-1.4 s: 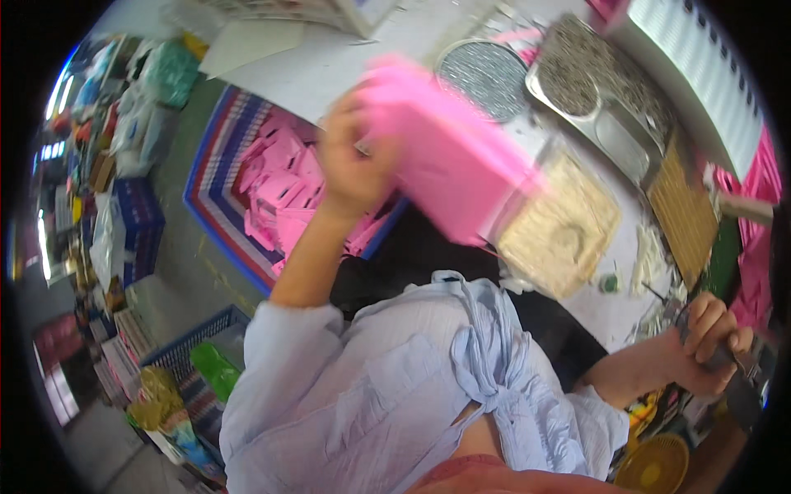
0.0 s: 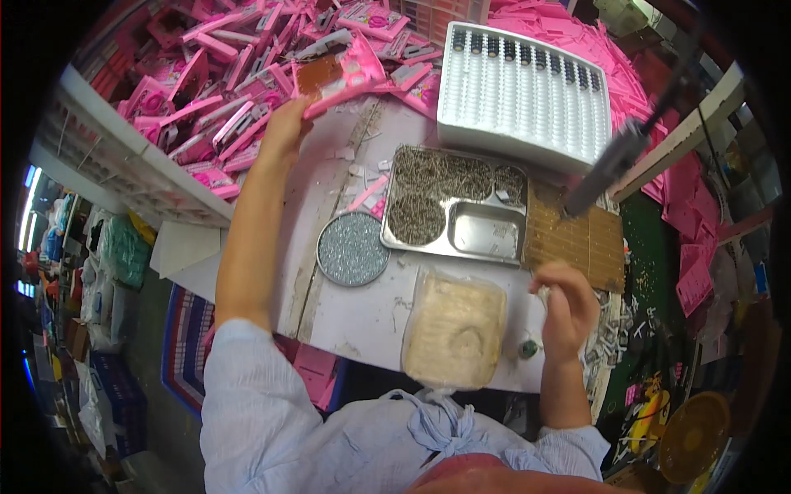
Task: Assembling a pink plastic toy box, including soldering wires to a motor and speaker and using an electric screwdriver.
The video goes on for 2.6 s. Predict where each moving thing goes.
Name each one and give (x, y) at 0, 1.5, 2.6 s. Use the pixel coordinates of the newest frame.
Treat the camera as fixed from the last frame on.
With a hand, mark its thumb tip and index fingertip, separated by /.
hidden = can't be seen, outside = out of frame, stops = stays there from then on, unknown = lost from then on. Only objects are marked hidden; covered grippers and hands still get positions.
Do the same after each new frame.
pink toy casing with circuit board: (339, 74) (457, 330) (458, 330)
left hand: (312, 98)/(322, 98) (470, 324)/(469, 320) (443, 331)/(447, 325)
right hand: (547, 296)/(547, 267) (494, 325)/(496, 315) (484, 334)/(482, 325)

